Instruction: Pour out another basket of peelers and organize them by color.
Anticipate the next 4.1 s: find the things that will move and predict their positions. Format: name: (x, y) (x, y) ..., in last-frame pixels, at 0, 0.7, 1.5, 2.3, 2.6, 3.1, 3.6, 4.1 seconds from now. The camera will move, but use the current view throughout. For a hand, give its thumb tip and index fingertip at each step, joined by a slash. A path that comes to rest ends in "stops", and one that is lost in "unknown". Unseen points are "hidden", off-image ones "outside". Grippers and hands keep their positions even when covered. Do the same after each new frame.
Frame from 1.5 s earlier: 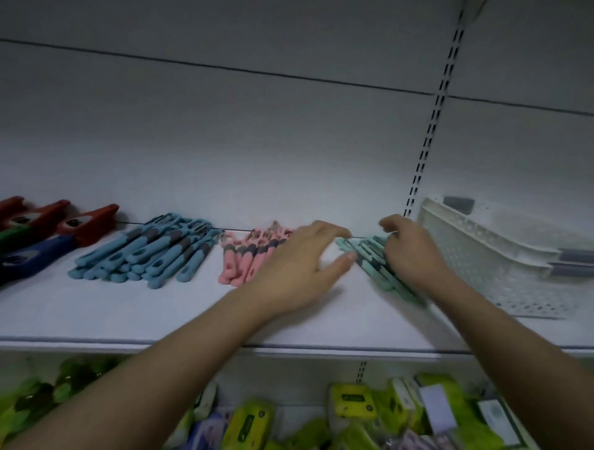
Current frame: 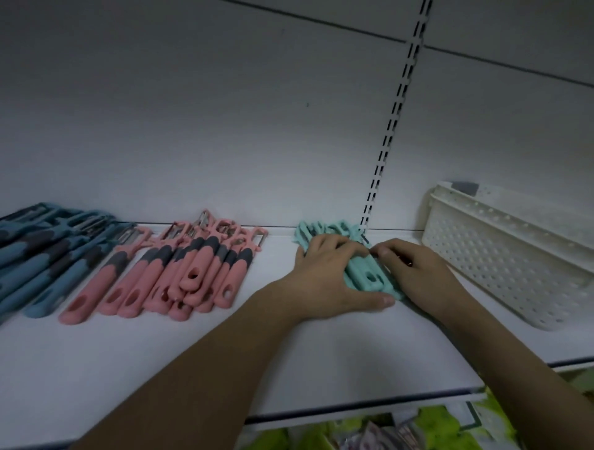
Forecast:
bunch of pink peelers: (181, 266) (181, 266) (182, 268) (197, 263) (211, 260) (212, 258) (201, 262) (201, 262)
left hand: (388, 300)/(370, 249) (233, 270)/(232, 220) (149, 305)/(164, 281) (231, 320)/(216, 241) (236, 326)/(231, 241) (237, 311)/(227, 238) (375, 300)/(350, 231) (381, 297)/(347, 232)
right hand: (382, 249)/(368, 258) (383, 224)/(368, 233) (210, 271)/(220, 252) (201, 250)/(196, 256) (242, 247)/(237, 237) (236, 250)/(223, 240) (395, 225)/(382, 236) (389, 239)/(369, 252)

